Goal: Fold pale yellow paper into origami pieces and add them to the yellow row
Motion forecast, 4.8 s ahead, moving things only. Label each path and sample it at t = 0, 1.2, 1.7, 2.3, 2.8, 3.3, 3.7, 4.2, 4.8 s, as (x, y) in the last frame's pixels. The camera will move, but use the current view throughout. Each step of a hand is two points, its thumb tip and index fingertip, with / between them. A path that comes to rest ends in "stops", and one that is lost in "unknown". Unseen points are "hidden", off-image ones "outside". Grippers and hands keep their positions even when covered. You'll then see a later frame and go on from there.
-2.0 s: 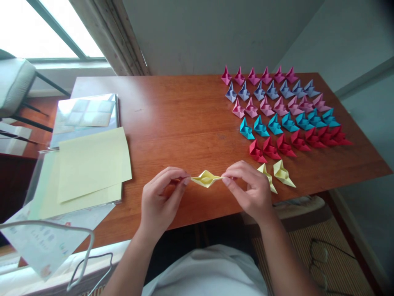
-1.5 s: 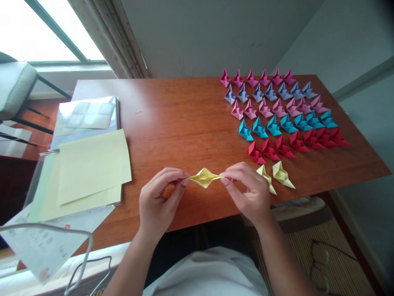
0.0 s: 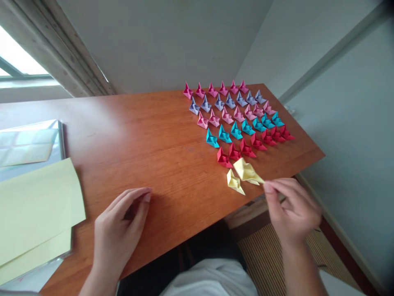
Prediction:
pale yellow origami boat: (247, 172) (260, 166) stops
pale yellow paper sheet: (34, 207) (34, 207) (34, 207) (34, 207) (34, 207) (30, 208) (137, 176) (149, 190) (164, 196)
left hand: (151, 200)/(151, 196) (152, 199)/(151, 194) (151, 199)/(152, 194) (134, 199)/(138, 193) (79, 222)/(70, 203) (67, 223)/(74, 218) (140, 218)/(148, 210) (117, 218)/(126, 213) (80, 229)/(69, 210)
right hand: (266, 186)/(264, 185) (271, 178)/(270, 177) (275, 188)/(272, 186) (173, 204)/(172, 209) (173, 202)/(172, 209) (173, 202)/(172, 209) (176, 200)/(169, 200) (177, 205)/(170, 191) (189, 190)/(185, 180)

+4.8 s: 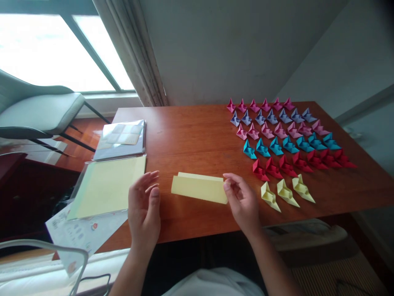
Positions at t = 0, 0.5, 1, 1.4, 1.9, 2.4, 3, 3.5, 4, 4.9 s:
pale yellow paper sheet: (200, 187) (205, 180) (199, 183) (197, 185) (198, 191) (201, 193) stops
left hand: (158, 188)/(152, 174) (207, 187)/(193, 167) (201, 184)/(192, 167) (197, 179)/(189, 169) (182, 188)/(177, 184) (184, 189)/(175, 195) (185, 191)/(182, 192) stops
right hand: (226, 186)/(223, 177) (230, 182)/(226, 176) (229, 185)/(228, 178) (224, 189)/(224, 184) (225, 186)/(223, 188) (228, 183)/(227, 184) stops

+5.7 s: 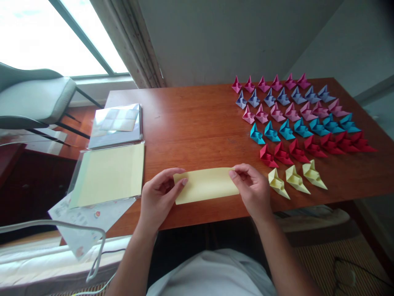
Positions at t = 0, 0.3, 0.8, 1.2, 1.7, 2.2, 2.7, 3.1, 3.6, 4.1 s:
pale yellow paper sheet: (206, 184) (206, 184) (206, 184) (207, 184) (206, 182) (208, 169) (206, 169) stops
left hand: (187, 180)/(184, 174) (187, 180)/(184, 173) (187, 180)/(184, 171) (186, 177)/(182, 177) (184, 176)/(180, 178) (185, 162)/(186, 166) (185, 161)/(188, 156) (192, 163)/(199, 166) (194, 174)/(201, 171) (223, 220)/(208, 175)
right hand: (230, 172)/(231, 172) (230, 172)/(230, 173) (230, 172)/(231, 173) (231, 172)/(231, 173) (230, 171)/(229, 172) (228, 159)/(227, 164) (227, 159)/(227, 159) (220, 160)/(218, 163) (213, 166)/(207, 169) (214, 198)/(208, 174)

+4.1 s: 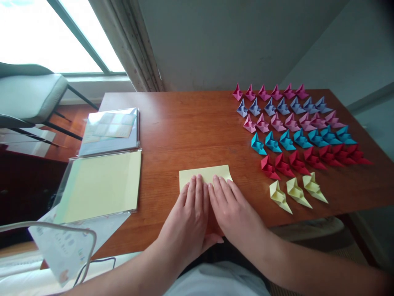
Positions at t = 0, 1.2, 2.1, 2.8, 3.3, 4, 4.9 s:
pale yellow paper sheet: (206, 178) (205, 180) (205, 180) (206, 171) (210, 171) (213, 176) (209, 171)
left hand: (225, 236)/(208, 186) (200, 249)/(201, 191) (200, 204)/(206, 190) (199, 190)/(205, 181) (201, 186)/(205, 179) (203, 188)/(208, 182) (206, 196)/(213, 184)
right hand: (214, 211)/(209, 185) (229, 211)/(219, 188) (221, 190)/(220, 197) (226, 187)/(220, 192) (223, 193)/(218, 193) (223, 198)/(218, 200) (219, 199)/(211, 186)

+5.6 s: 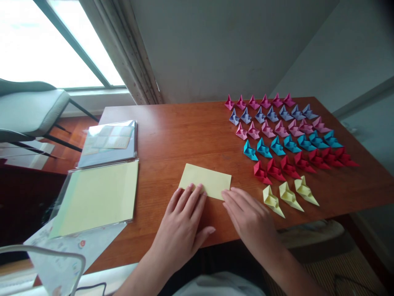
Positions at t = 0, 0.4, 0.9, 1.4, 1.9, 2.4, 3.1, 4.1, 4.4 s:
pale yellow paper sheet: (206, 182) (205, 181) (206, 185) (226, 218) (225, 226) (225, 228) (224, 225) (221, 214) (221, 214)
left hand: (212, 227)/(208, 193) (188, 208)/(184, 184) (198, 202)/(203, 192) (208, 223)/(211, 232) (216, 211)/(217, 216) (215, 211)/(216, 219) (215, 211)/(216, 219) (211, 202)/(207, 202) (211, 200)/(207, 205)
right hand: (229, 203)/(220, 194) (229, 199)/(220, 195) (225, 209)/(220, 212) (228, 203)/(231, 207) (221, 206)/(221, 204) (221, 205)/(221, 208) (221, 203)/(221, 207) (230, 201)/(229, 206) (232, 203)/(231, 207)

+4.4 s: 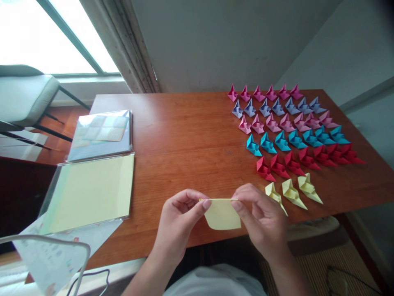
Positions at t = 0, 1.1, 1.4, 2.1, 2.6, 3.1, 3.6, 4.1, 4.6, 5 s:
pale yellow paper sheet: (222, 214) (228, 216) (230, 217) (226, 218) (225, 217) (225, 209) (228, 206) (230, 204) stops
left hand: (212, 199)/(207, 203) (203, 205)/(203, 210) (214, 202)/(211, 200) (210, 199)/(206, 205) (212, 199)/(211, 201) (215, 201)/(214, 212) (216, 202)/(215, 215) (215, 204)/(214, 220) (213, 206)/(211, 223) (213, 210)/(204, 230)
right hand: (235, 202)/(234, 207) (238, 207)/(234, 212) (242, 204)/(240, 208) (240, 201)/(240, 207) (239, 198)/(239, 204) (240, 195)/(240, 202) (246, 192)/(245, 196) (246, 190)/(247, 193) stops

